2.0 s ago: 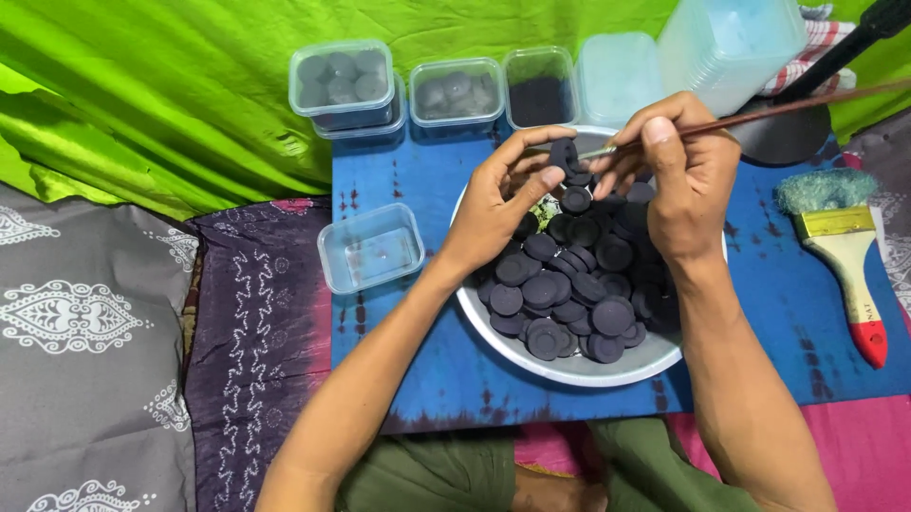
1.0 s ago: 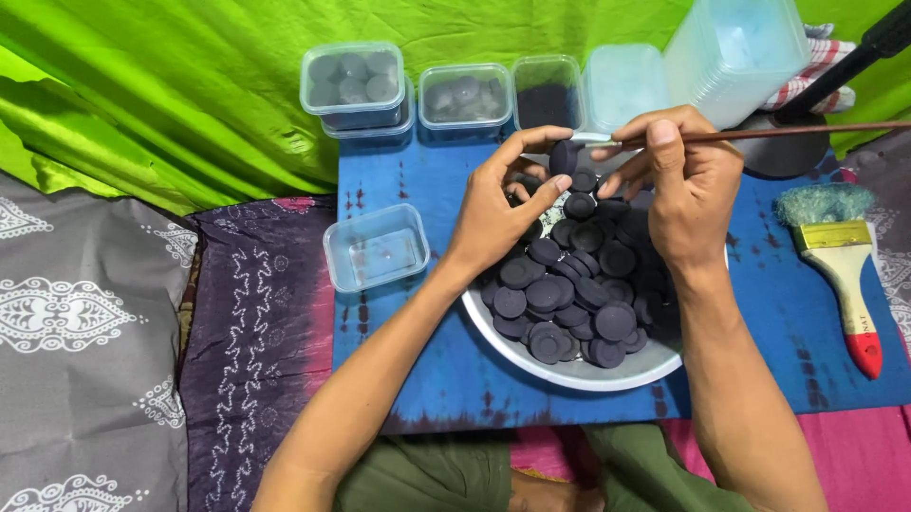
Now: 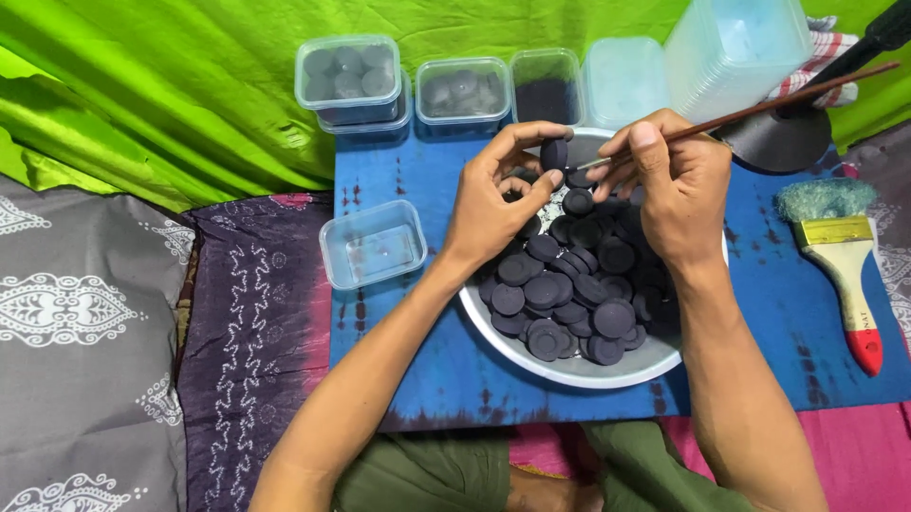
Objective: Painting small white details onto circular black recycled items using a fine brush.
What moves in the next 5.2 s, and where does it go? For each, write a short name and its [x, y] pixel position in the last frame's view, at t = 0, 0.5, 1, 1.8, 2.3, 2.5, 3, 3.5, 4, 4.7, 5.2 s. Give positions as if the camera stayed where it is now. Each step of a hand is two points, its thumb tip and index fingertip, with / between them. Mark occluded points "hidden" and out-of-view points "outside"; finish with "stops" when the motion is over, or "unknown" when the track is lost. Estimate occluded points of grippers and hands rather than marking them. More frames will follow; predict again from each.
thin brown-handled paintbrush: [732, 118] [728, 138] [729, 124] [733, 133] [735, 131] [731, 120] [733, 136] [736, 129] [732, 119] [733, 129] [728, 121]
left hand: [559, 175]/[561, 126] [555, 179]/[561, 137] [556, 178]/[561, 130] [567, 183]/[565, 130] [565, 177]/[561, 130] [567, 180]/[566, 133] [567, 175]/[564, 131] [565, 177]/[563, 131] [569, 185]/[572, 143] [565, 185]/[568, 139] [568, 194]/[572, 141]

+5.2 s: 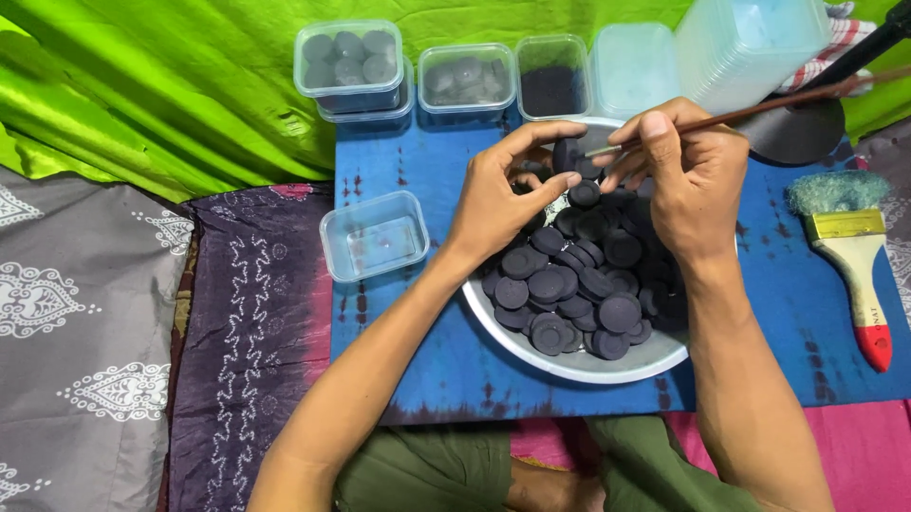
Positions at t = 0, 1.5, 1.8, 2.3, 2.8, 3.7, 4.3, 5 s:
thin brown-handled paintbrush: [743, 112] [759, 103] [763, 101] [773, 111] [768, 102] [757, 126] [753, 127] [772, 117]
left hand: [574, 187]/[580, 132] [580, 178]/[572, 124] [581, 174]/[571, 115] [584, 176]/[574, 126] stops
right hand: [644, 116]/[624, 140] [663, 107]/[628, 137] [666, 110]/[632, 143] [679, 105]/[641, 132] [671, 110]/[640, 147] [658, 114]/[624, 135] stops

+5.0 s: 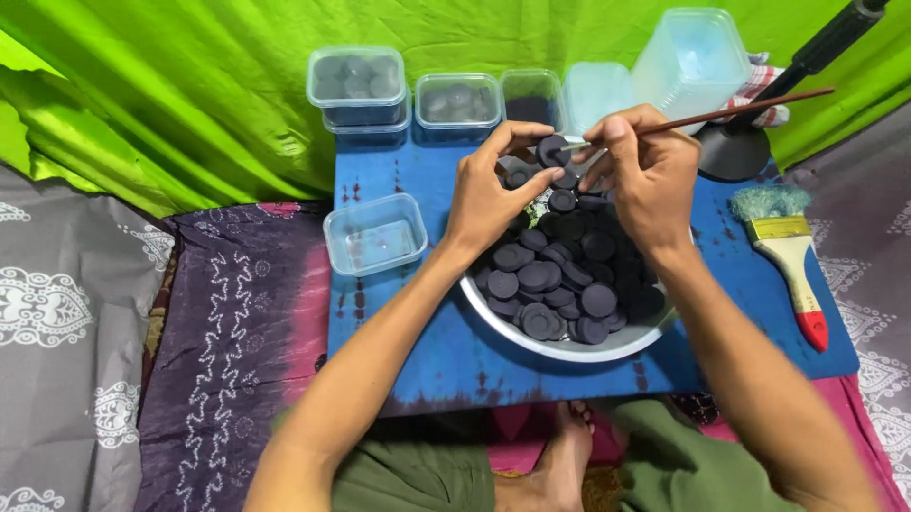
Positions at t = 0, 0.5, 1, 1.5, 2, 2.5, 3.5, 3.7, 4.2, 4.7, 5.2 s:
thin brown-handled paintbrush: [695, 119] [684, 106] [707, 157] [727, 180] [730, 166] [741, 193] [727, 195] [731, 186] [739, 196] stops
black round disc: [552, 151] [559, 157] [567, 165] [567, 174] [566, 179] [573, 187] stops
left hand: [559, 174]/[551, 131] [561, 185]/[555, 138] [565, 188]/[568, 142] [565, 197]/[568, 155] [566, 201]/[566, 160] [568, 208]/[569, 169] [568, 210]/[568, 170] stops
right hand: [611, 117]/[590, 137] [601, 142]/[595, 132] [639, 180]/[623, 156] [668, 185]/[638, 176] [668, 174]/[645, 172] [681, 200]/[646, 190] [663, 199]/[628, 184] [667, 187]/[637, 174] [674, 200]/[647, 192] stops

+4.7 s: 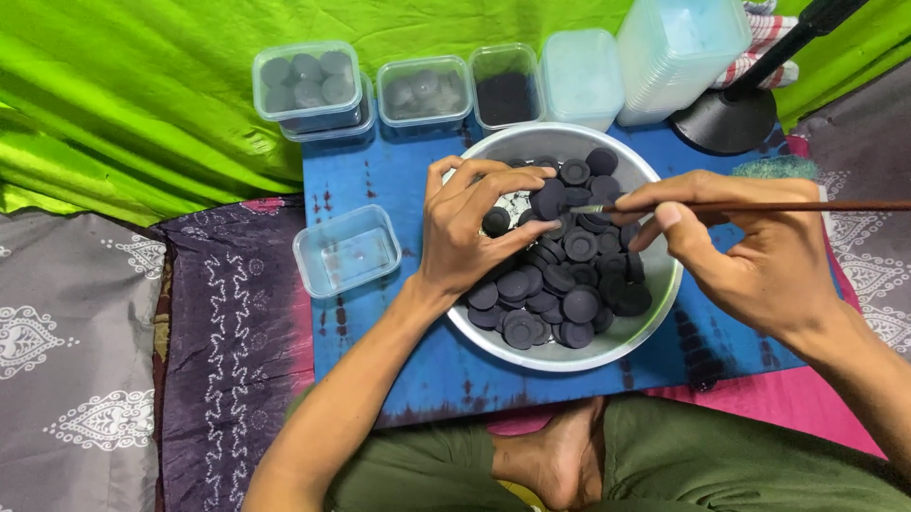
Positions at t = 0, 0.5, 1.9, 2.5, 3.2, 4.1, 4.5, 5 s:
thin brown-handled paintbrush: [737, 206] [732, 213] [749, 201] [729, 209] [739, 206] [644, 179] [442, 179] [419, 203]
black round disc: [548, 199] [547, 199] [551, 200] [549, 203] [553, 200] [503, 213] [340, 217] [351, 237]
left hand: [556, 220]/[540, 184] [553, 220]/[538, 183] [556, 220]/[542, 185] [556, 222]/[545, 188] [559, 222]/[544, 185] [515, 241]/[504, 197] [359, 241]/[324, 193] [354, 255]/[345, 225]
right hand: [665, 211]/[632, 203] [656, 214]/[623, 204] [672, 200]/[641, 194] [655, 209]/[619, 194] [666, 207]/[630, 198] [585, 193]/[558, 190] [381, 211]/[353, 205] [397, 216]/[382, 216]

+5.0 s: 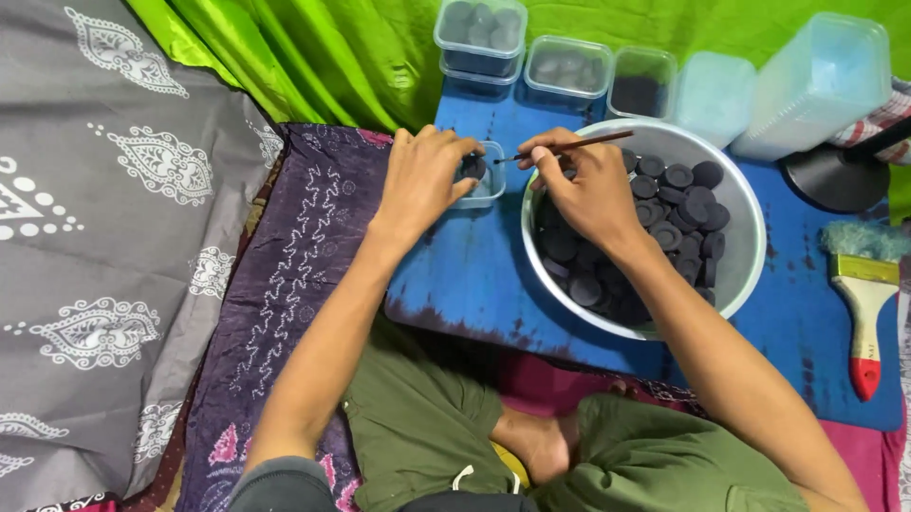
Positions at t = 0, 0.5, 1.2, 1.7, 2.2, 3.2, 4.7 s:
thin brown-handled paintbrush: [564, 146] [540, 164] [714, 87] [721, 118] [751, 113] [763, 155] [776, 146]
black round disc: [474, 168] [478, 174] [487, 164] [495, 157] stops
black round disc: hidden hidden hidden [617, 160] [634, 154] [637, 126] [637, 132]
left hand: [470, 185]/[476, 154] [461, 163]/[469, 134] [530, 144]/[543, 123] [593, 169]/[612, 137] [619, 164]/[633, 130] [632, 149]/[644, 108] [635, 157]/[652, 110]
right hand: [540, 151]/[525, 148] [523, 171]/[510, 169] [666, 85]/[644, 69] [677, 130]/[662, 134] [703, 121]/[679, 121] [703, 123]/[676, 118] [702, 134]/[677, 140]

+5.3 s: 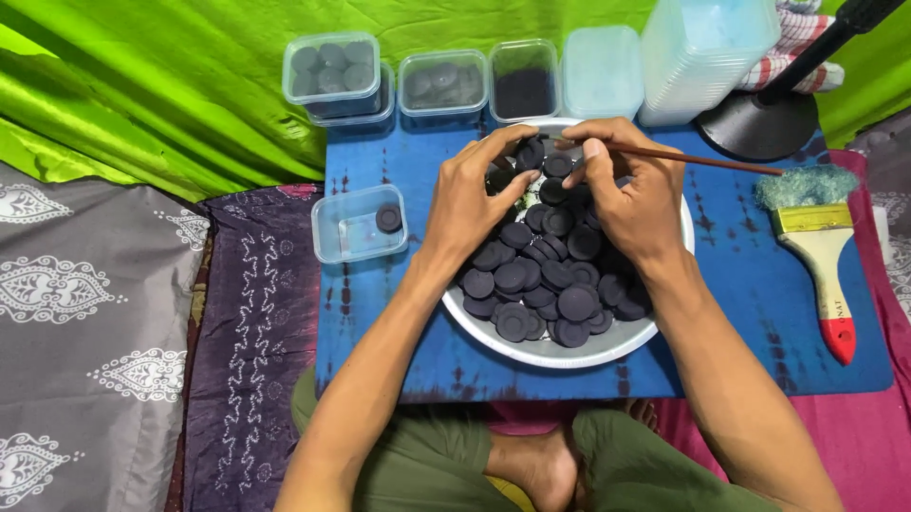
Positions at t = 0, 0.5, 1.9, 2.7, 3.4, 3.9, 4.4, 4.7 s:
thin brown-handled paintbrush: [666, 155] [660, 147] [652, 153] [648, 164] [652, 165] [657, 151] [655, 158] [655, 159]
right hand: [592, 139]/[565, 138] [578, 153]/[558, 160] [571, 156]/[548, 164] [578, 150]/[552, 148] [579, 151]/[552, 150] [575, 155]/[556, 161] [581, 150]/[556, 150] [580, 149]/[554, 146]

